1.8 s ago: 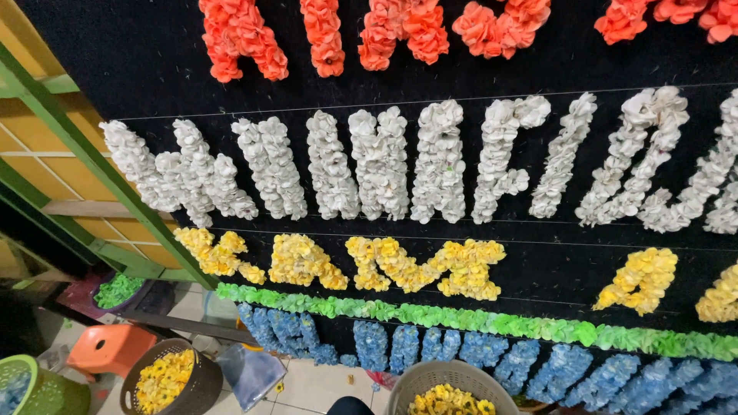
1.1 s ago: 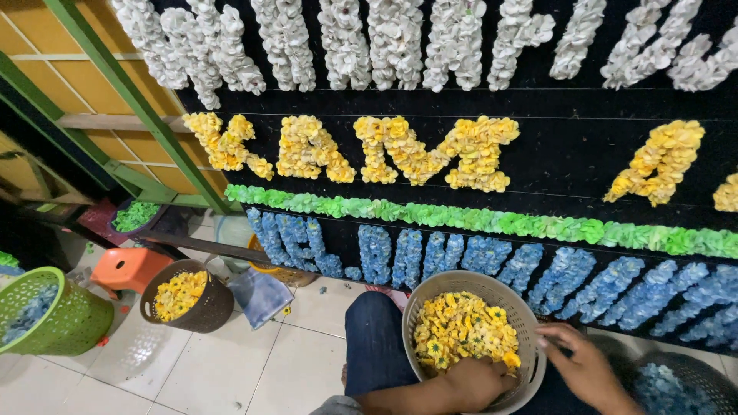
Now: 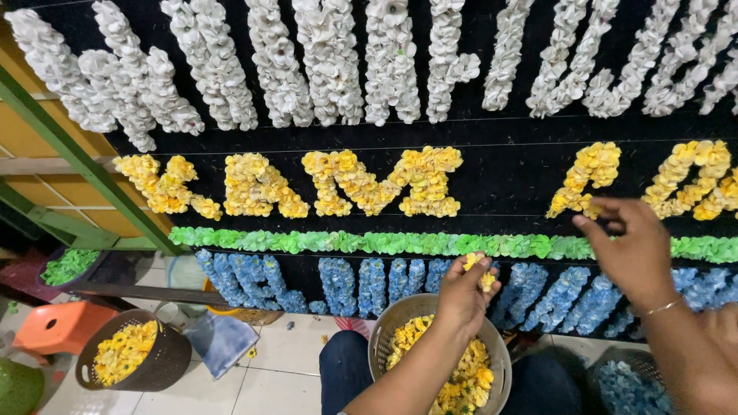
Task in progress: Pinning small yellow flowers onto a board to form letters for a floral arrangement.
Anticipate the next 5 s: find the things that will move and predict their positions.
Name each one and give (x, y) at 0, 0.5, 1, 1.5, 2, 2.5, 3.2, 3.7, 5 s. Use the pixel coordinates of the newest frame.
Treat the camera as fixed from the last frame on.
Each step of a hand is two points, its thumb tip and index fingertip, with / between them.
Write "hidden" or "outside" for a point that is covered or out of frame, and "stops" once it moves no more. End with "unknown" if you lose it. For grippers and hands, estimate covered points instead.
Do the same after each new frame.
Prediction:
handful of yellow flowers: (480, 270) (457, 263) (485, 266) (441, 263) (446, 257) (454, 245) (450, 243) (457, 258) (466, 249)
small yellow flower: hidden hidden (507, 254) (493, 219) (472, 206) stops
small yellow flower: hidden hidden hidden hidden hidden hidden (506, 222) (495, 207) hidden
left hand: (487, 261)/(481, 257) (462, 253)/(456, 251) (505, 275)/(489, 250) (454, 261)/(445, 257) (452, 258)/(444, 251) (468, 246)/(455, 239) (472, 247)/(460, 238) (448, 245)/(448, 238) (477, 250)/(474, 222)
right hand: (577, 223)/(592, 203) (538, 234)/(537, 234) (504, 266)/(510, 265) (494, 213)/(494, 217) (468, 205)/(483, 209) (503, 205)/(506, 211) (509, 221)/(510, 224) (491, 210)/(509, 217) (509, 215)/(508, 217)

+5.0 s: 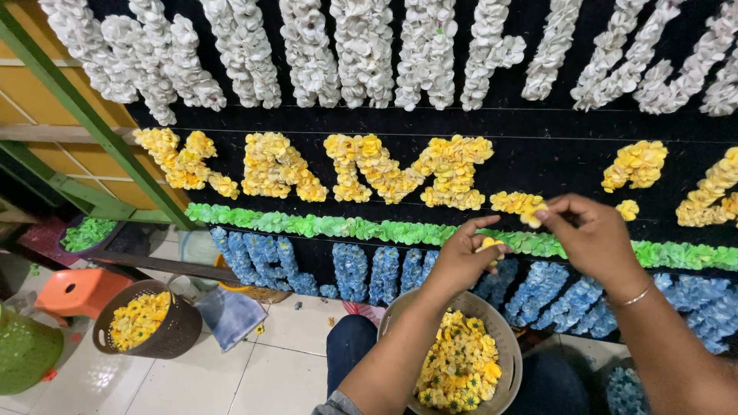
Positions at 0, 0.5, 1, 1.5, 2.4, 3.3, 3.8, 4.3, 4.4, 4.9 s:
handful of yellow flowers: (490, 247) (478, 227) hidden hidden hidden hidden hidden hidden hidden hidden
cluster of yellow flowers: (635, 165) (635, 165) (635, 165) (635, 165) (628, 161) (464, 267) (462, 266) (502, 224) (501, 221) (495, 204)
small yellow flower: (534, 214) (514, 195) hidden hidden hidden hidden hidden hidden hidden hidden
small yellow flower: hidden hidden hidden hidden hidden (530, 221) (517, 176) hidden hidden hidden
left hand: (503, 248)/(501, 219) (484, 232)/(479, 208) (500, 238)/(515, 191) (511, 229)/(519, 192) (509, 280)/(519, 277) (477, 266)/(469, 264) (468, 269)/(464, 262) (509, 228)/(520, 190) (508, 222)/(524, 177) (520, 210)/(508, 194)
right hand: (539, 214)/(538, 216) (513, 204)/(529, 209) (524, 185)/(522, 185) (538, 190)/(540, 195) (628, 163)/(635, 152) (536, 219)/(534, 219) (515, 181)/(535, 181) (549, 167)/(549, 173) (539, 162)/(541, 165) (529, 191)/(525, 186)

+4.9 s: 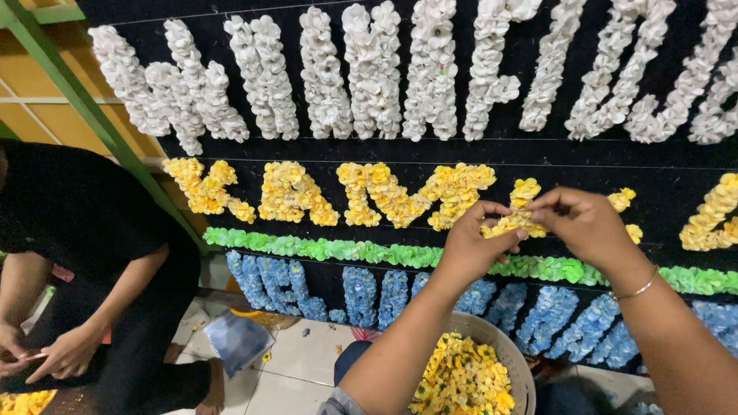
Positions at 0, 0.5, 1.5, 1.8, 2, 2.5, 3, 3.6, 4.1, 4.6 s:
cluster of yellow flowers: (498, 227) (493, 229) (483, 234) (473, 227) (480, 222) (484, 217) (499, 215) (501, 211) (506, 200) hidden
left hand: (522, 232)/(510, 217) (510, 226)/(530, 188) (516, 239)/(494, 237) (483, 229)/(481, 219) (491, 226)/(491, 214) (502, 217)/(497, 217) (510, 221)/(508, 182) (523, 212)/(518, 204) (506, 206)/(517, 181) (528, 220)/(534, 175)
right hand: (531, 214)/(527, 210) (545, 179)/(547, 182) (537, 198)/(538, 197) (536, 180)/(538, 182) (520, 182)/(528, 184) (556, 179)/(558, 184) (549, 176)/(553, 183) (543, 197)/(548, 202) (538, 174)/(554, 183) (552, 175)/(554, 179)

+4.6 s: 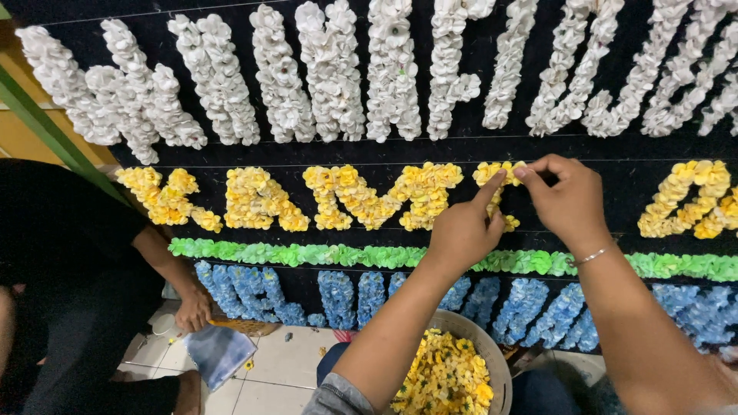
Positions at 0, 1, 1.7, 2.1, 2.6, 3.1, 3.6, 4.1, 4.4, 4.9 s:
small bunch of yellow flowers: hidden hidden hidden (443, 332) (460, 300) (454, 313) (461, 306) (465, 312) (454, 312) (459, 306)
small yellow flower: hidden (528, 232) (521, 233) (500, 222) (505, 227) (505, 227) hidden hidden hidden hidden
small yellow flower: hidden hidden hidden hidden (489, 296) (526, 233) (516, 226) (517, 228) hidden hidden
small yellow flower: hidden hidden hidden hidden hidden hidden hidden (495, 293) (511, 220) hidden
left hand: (498, 216)/(501, 171) outside/(458, 402) (448, 378)/(452, 362) (455, 341)/(449, 329) (473, 296)/(458, 283) (458, 304)/(450, 298) (466, 302)/(461, 296) (486, 310)/(479, 305) (458, 300)/(454, 290) (474, 292)/(466, 282)
right hand: (519, 170)/(522, 174) (525, 230)/(535, 240) (525, 233)/(527, 234) (502, 224)/(507, 230) (498, 296)/(496, 295) (532, 233)/(537, 240) (519, 227)/(526, 235) (497, 291)/(496, 296) (514, 219)/(516, 223) (490, 311)/(477, 295)

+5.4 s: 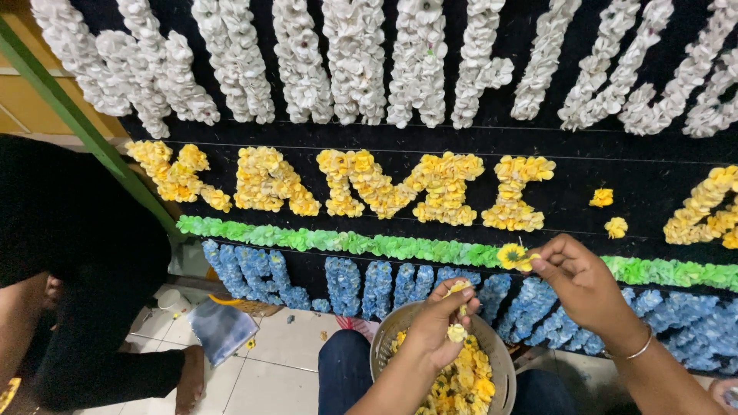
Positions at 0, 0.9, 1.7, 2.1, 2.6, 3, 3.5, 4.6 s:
small bunch of yellow flowers: (458, 311) (461, 298) (488, 240) (494, 224) (488, 230) (472, 251) (503, 249) hidden
small yellow flower: (513, 256) (541, 223) hidden hidden hidden hidden hidden hidden
left hand: (472, 292)/(462, 282) (472, 279)/(468, 274) (511, 235)/(508, 227) (500, 228)/(501, 207) (511, 221)/(510, 223) (478, 254)/(483, 224) (512, 252)/(496, 181) (538, 227)/(544, 189)
right hand: (534, 264)/(536, 263) (546, 221)/(541, 222) (533, 216)/(533, 216) (520, 189)/(545, 195) (517, 228)/(519, 230) (532, 183)/(537, 183) (532, 232)/(529, 233) (556, 167)/(560, 177)

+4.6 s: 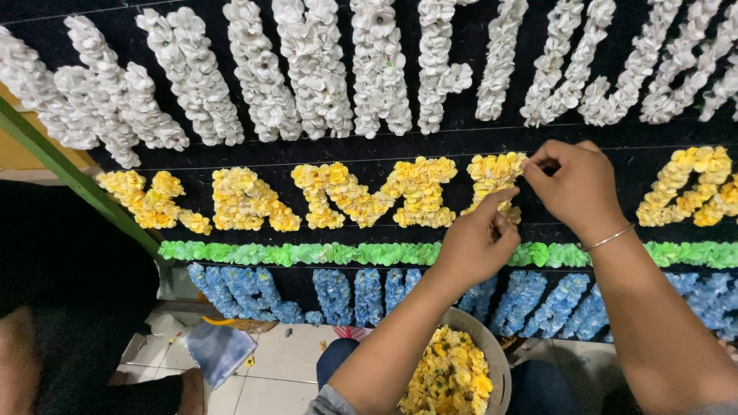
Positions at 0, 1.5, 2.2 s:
left hand: (514, 229)/(517, 190) (406, 343)/(415, 345) (388, 332)/(393, 329)
right hand: (528, 166)/(533, 176) (530, 274)/(534, 256) (480, 348)/(491, 315)

